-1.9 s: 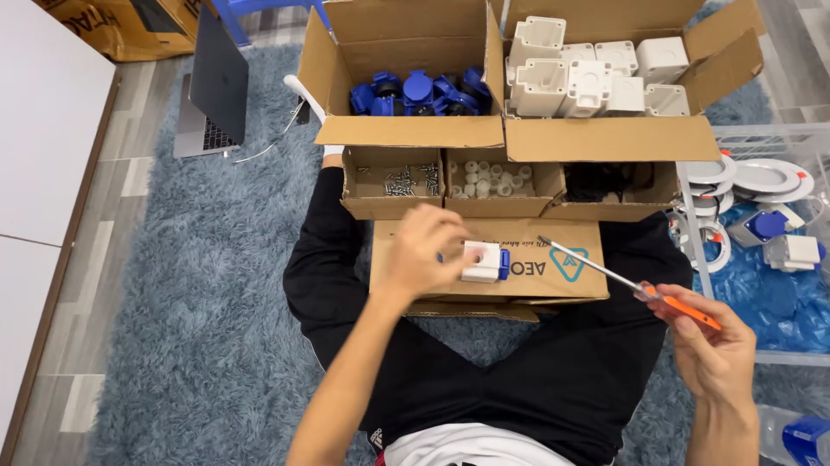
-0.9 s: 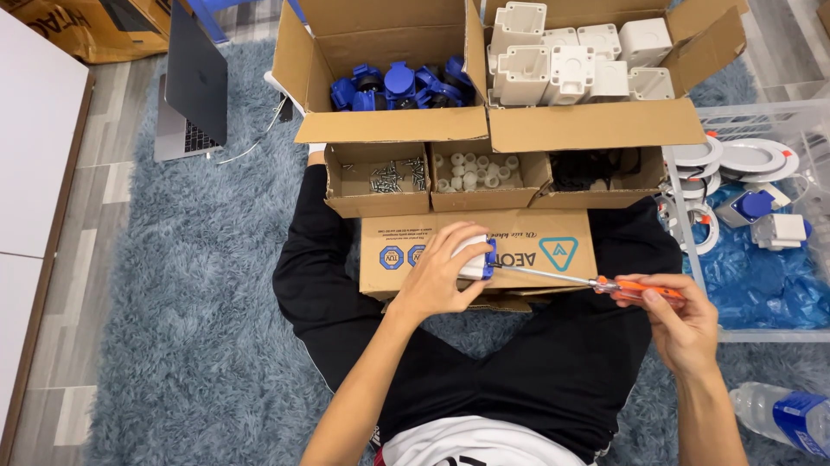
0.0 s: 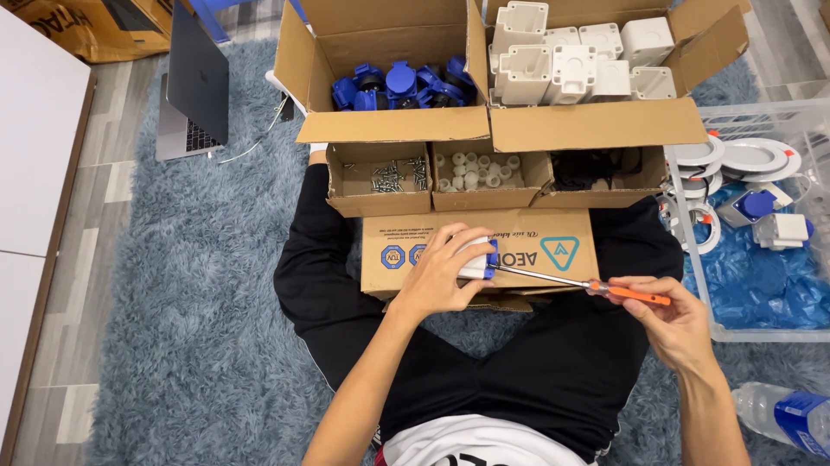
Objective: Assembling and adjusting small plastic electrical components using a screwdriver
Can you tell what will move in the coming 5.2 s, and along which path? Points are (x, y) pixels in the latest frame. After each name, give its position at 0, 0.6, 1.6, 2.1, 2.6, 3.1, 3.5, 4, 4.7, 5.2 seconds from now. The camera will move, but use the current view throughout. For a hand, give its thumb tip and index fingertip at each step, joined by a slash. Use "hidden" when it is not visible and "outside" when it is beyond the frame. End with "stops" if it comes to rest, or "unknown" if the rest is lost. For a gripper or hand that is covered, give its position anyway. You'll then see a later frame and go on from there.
right hand: (628, 305)/(633, 294) (624, 295)/(619, 281) (631, 290)/(610, 283) (620, 309)/(623, 292) (623, 303)/(620, 290) (628, 293)/(618, 293) (620, 309)/(624, 289) stops

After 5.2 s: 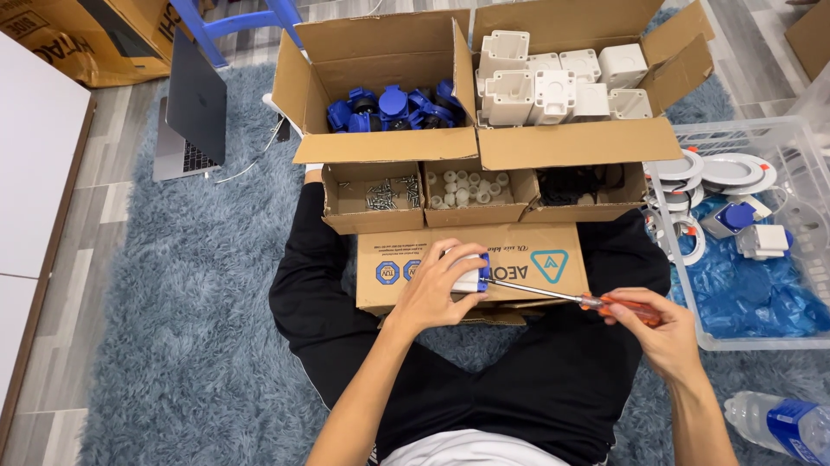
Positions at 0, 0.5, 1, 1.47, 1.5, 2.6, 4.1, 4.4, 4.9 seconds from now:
orange-handled screwdriver: (580, 300) (579, 302) (580, 300) (588, 300) (587, 300) (601, 287) (577, 291) stops
left hand: (486, 293)/(486, 263) (484, 284)/(484, 266) (481, 282)/(484, 266) (486, 280)/(489, 271) (486, 280)/(489, 274) (464, 251)/(451, 245) (481, 283)/(478, 261) stops
right hand: (613, 310)/(610, 295) (614, 305)/(605, 298) (614, 318)/(614, 303) (622, 322)/(625, 308) (623, 322)/(626, 307) (645, 313)/(641, 291) (631, 301)/(625, 290) (629, 297)/(621, 289) (619, 294)/(604, 295)

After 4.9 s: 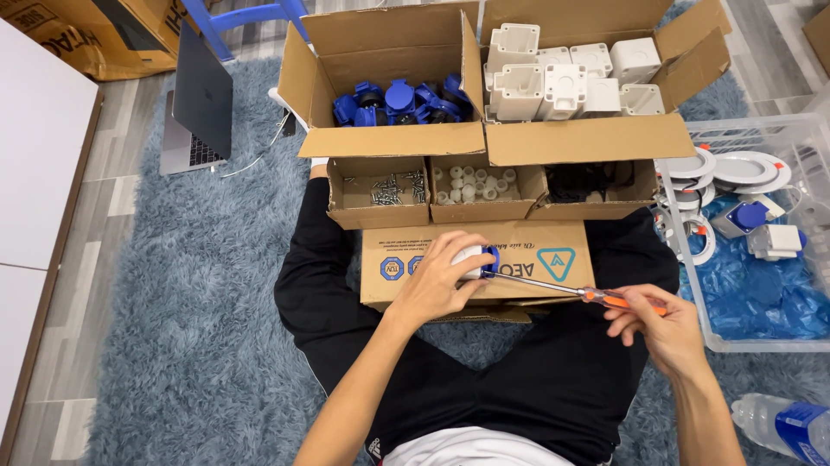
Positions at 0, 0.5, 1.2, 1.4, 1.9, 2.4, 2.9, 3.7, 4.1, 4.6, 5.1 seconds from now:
orange-handled screwdriver: (582, 293) (583, 291) (582, 293) (580, 292) (582, 290) (581, 294) (586, 296) (584, 285) (597, 277) (599, 304) (593, 291)
white socket box with blue cap: (475, 261) (475, 262) (475, 262) (477, 262) (476, 260) (474, 263) (480, 267) (490, 262) (490, 268) (478, 269) (480, 261)
right hand: (628, 293)/(613, 294) (619, 316)/(620, 300) (618, 311)/(620, 290) (621, 302)/(610, 285) (617, 308)/(618, 288) (619, 300)/(618, 288) (627, 292)/(616, 289) (620, 275)/(614, 278) (630, 293)/(630, 268) (634, 307)/(634, 294) (628, 289)/(623, 283)

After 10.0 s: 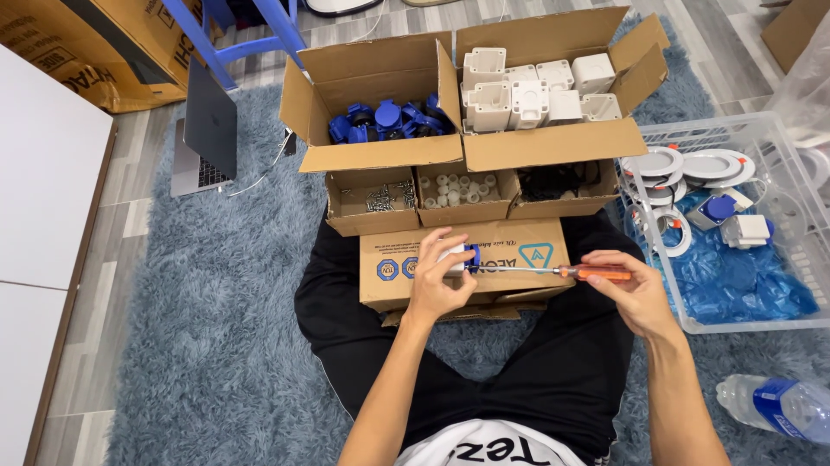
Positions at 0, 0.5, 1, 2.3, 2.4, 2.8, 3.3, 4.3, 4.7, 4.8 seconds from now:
orange-handled screwdriver: (555, 271) (557, 274) (559, 272) (571, 273) (574, 271) (587, 264) (578, 262) (563, 275) stops
left hand: (464, 273)/(475, 256) (464, 274)/(475, 257) (465, 273)/(474, 256) (471, 263)/(474, 258) (466, 255)/(468, 250) (396, 197)/(389, 199) (471, 270)/(456, 233) (472, 274)/(464, 256) stops
right hand: (589, 276)/(590, 260) (587, 278)/(587, 266) (584, 286)/(589, 277) (609, 289)/(610, 279) (613, 288)/(615, 278) (622, 287)/(625, 271) (625, 271)/(626, 260) (611, 277)/(611, 269) (603, 276)/(603, 267) (603, 275)/(602, 267)

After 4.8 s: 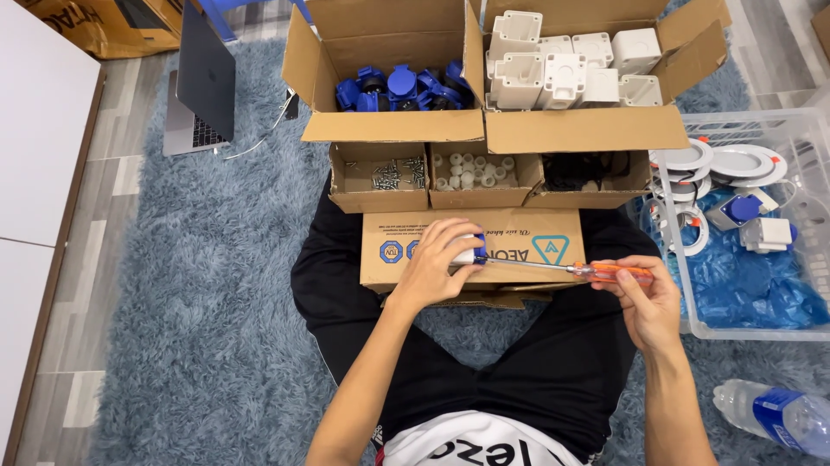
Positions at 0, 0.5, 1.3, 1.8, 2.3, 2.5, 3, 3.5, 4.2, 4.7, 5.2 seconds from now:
right hand: (621, 274)/(621, 265) (604, 277)/(599, 271) (613, 267)/(604, 269) (608, 265)/(596, 278) (612, 266)/(600, 275) (609, 264)/(598, 274) (610, 262)/(596, 275) (603, 277)/(596, 269) (611, 265)/(593, 269) (601, 289)/(604, 270) (605, 274)/(600, 264)

